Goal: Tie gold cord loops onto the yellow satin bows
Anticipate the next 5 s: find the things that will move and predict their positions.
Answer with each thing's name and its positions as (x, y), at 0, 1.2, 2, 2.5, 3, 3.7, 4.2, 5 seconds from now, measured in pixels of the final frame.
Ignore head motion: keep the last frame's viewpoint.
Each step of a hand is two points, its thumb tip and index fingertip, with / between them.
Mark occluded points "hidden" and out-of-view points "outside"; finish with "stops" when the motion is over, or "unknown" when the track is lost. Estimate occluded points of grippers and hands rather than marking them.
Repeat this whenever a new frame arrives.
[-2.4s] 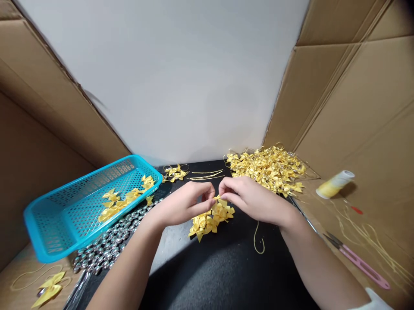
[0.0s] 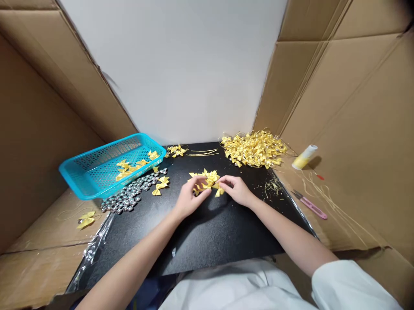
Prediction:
yellow satin bow: (219, 189) (216, 190) (214, 195) (215, 195) (212, 197) (211, 192) (174, 171) (174, 173)
left hand: (208, 187)/(206, 181) (213, 195)/(213, 196) (216, 201)/(215, 202) (215, 198)/(213, 203) (215, 205)/(206, 205) (214, 201)/(205, 203) (178, 177)/(175, 174) (199, 188)/(199, 180)
right hand: (219, 183)/(216, 184) (219, 197)/(219, 196) (216, 196)/(221, 198) (217, 191)/(222, 199) (215, 197)/(221, 206) (216, 195)/(219, 199) (214, 201)/(208, 190) (214, 200)/(209, 194)

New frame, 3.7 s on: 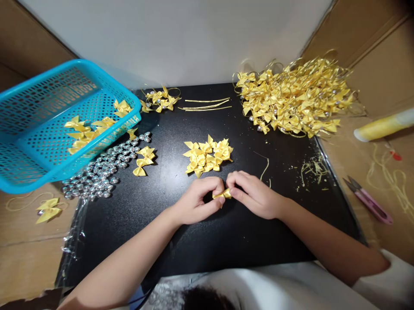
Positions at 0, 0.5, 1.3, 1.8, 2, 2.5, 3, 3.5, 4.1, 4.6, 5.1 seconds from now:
yellow satin bow: (224, 195) (157, 144) (157, 149) stops
yellow satin bow: hidden hidden (215, 170) (221, 182) (224, 186) (225, 185) (223, 185) (224, 199) (195, 178) (111, 148) (111, 148)
left hand: (225, 197)/(211, 202) (167, 149)/(161, 145) (201, 171)/(201, 160) (218, 181)/(218, 178) (220, 186)/(223, 187) (218, 186)/(217, 187) (220, 188)/(217, 192) (223, 191)/(215, 199) (188, 170)/(181, 183) (189, 174)/(183, 170) (214, 178)/(208, 182)
right hand: (229, 188)/(233, 193) (224, 189)/(215, 171) (224, 191)/(217, 180) (226, 182)/(226, 184) (227, 183)/(228, 186) (227, 184)/(228, 189) (225, 185)/(229, 187) (225, 192)/(233, 199) (233, 184)/(232, 182) (238, 172)/(234, 169) (226, 184)/(225, 179)

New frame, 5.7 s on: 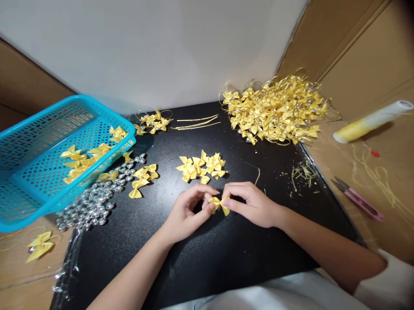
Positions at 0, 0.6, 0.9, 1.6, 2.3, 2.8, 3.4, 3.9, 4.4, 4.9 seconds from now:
yellow satin bow: (219, 204) (220, 204) (218, 199) (220, 215) (166, 179) (121, 200) stops
yellow satin bow: hidden hidden hidden hidden hidden (218, 189) (216, 196) (218, 202) (219, 207) (219, 212)
left hand: (215, 203)/(218, 197) (215, 205)/(213, 208) (214, 204)/(212, 206) (216, 211)/(210, 217) (167, 182)/(160, 196) (205, 197)/(207, 185) (214, 202)/(216, 197) (215, 203)/(217, 200) (213, 204)/(214, 205) (213, 209)/(210, 214)
right hand: (221, 203)/(228, 213) (221, 202)/(224, 206) (224, 197)/(222, 202) (221, 209)/(228, 214) (226, 191)/(221, 183) (224, 191)/(219, 191) (223, 193)/(217, 191) (221, 200)/(225, 204) (221, 202)/(225, 205) (220, 205)/(223, 208)

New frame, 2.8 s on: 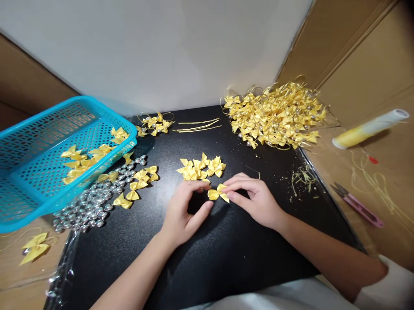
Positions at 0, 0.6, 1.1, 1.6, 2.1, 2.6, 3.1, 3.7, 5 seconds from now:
yellow satin bow: (219, 193) (217, 199) (219, 206) (220, 211) (220, 216) (223, 231) (219, 223) hidden (109, 189)
left hand: (206, 200)/(207, 189) (215, 205)/(216, 200) (215, 207)/(217, 203) (213, 208)/(214, 208) (213, 213)/(210, 218) (220, 230)/(205, 229) (218, 230)/(205, 221) (185, 188)/(174, 179) (216, 205)/(216, 206)
right hand: (225, 194)/(219, 195) (223, 196)/(218, 194) (221, 204)/(225, 208) (221, 205)/(225, 209) (220, 209)/(223, 211) (224, 224)/(237, 226) (224, 219)/(231, 222) (224, 196)/(216, 182) (222, 202)/(225, 203)

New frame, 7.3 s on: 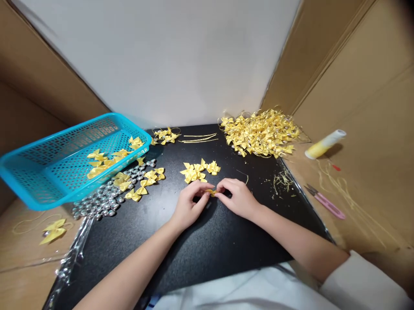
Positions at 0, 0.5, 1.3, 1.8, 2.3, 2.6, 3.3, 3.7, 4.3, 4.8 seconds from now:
yellow satin bow: (212, 193) (208, 194) (206, 191) (209, 195) (216, 209) (215, 208) (144, 186) stops
yellow satin bow: hidden hidden hidden hidden hidden hidden hidden hidden (206, 187) (211, 195)
left hand: (209, 193)/(214, 190) (206, 192)/(207, 194) (206, 189)/(204, 192) (208, 195)/(205, 201) (215, 204)/(208, 212) (216, 207)/(206, 212) (181, 179)/(180, 177) (194, 184)/(195, 182) (206, 190)/(206, 185) (208, 198)/(209, 201)
right hand: (217, 194)/(218, 196) (209, 192)/(211, 194) (209, 190)/(212, 191) (214, 194)/(214, 198) (217, 201)/(225, 208) (217, 201)/(224, 209) (218, 185)/(212, 176) (218, 185)/(213, 179) (216, 193)/(211, 187) (215, 195)/(216, 199)

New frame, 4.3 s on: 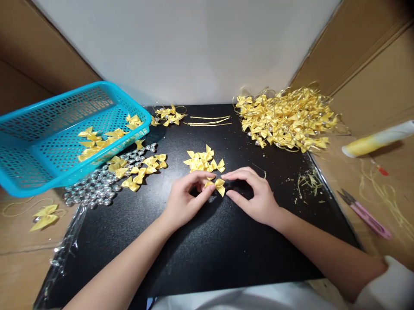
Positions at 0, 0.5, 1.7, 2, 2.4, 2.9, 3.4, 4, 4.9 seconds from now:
yellow satin bow: (215, 185) (221, 194) (223, 217) (224, 216) (225, 214) (215, 192) (148, 162) stops
yellow satin bow: (218, 165) (218, 165) (218, 165) (218, 165) (218, 165) (218, 165) (218, 165) (219, 193) (220, 202)
left hand: (214, 187)/(215, 181) (217, 196)/(218, 200) (220, 215)/(211, 218) (221, 214)/(209, 215) (222, 213)/(210, 216) (205, 193)/(195, 200) (198, 176)/(197, 163) (218, 192)/(223, 195) (216, 200)/(218, 201)
right hand: (227, 192)/(222, 185) (224, 192)/(225, 197) (225, 210)/(230, 216) (226, 210)/(233, 216) (228, 209)/(233, 214) (227, 195)/(223, 192) (226, 186)/(220, 178) (221, 194)/(226, 195) (220, 201)/(226, 204)

